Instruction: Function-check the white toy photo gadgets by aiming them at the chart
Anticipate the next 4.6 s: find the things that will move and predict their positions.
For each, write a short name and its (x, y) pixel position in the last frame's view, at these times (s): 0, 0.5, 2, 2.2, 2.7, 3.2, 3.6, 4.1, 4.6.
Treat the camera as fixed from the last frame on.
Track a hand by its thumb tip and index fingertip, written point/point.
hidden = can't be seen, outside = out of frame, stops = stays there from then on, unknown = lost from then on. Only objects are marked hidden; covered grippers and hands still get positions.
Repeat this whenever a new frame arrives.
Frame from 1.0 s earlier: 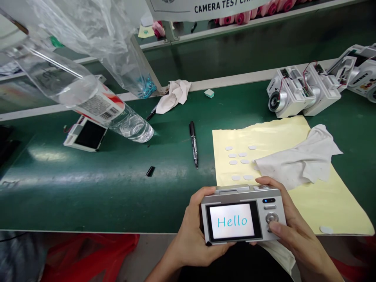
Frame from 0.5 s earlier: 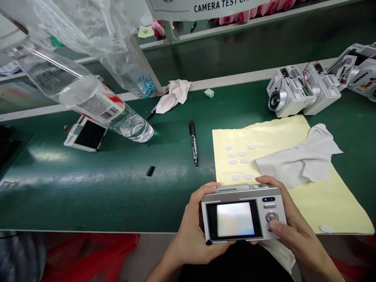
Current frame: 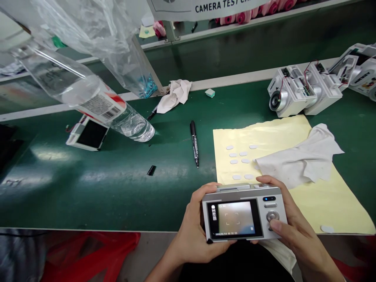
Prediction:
white and silver toy camera: (244, 214) (244, 214) (245, 216) (246, 216) (246, 217) (247, 217) (254, 216) hidden hidden
left hand: (235, 241)/(215, 189) (236, 243)/(215, 189) (237, 246)/(215, 190) (237, 246)/(216, 190) (237, 245)/(219, 194) (238, 247)/(218, 192) (238, 242)/(222, 187) unknown
right hand: (271, 213)/(259, 180) (271, 212)/(260, 178) (271, 212)/(259, 180) (270, 211)/(260, 180) (270, 207)/(261, 187) (270, 205)/(260, 185) (284, 203)/(270, 176) unknown

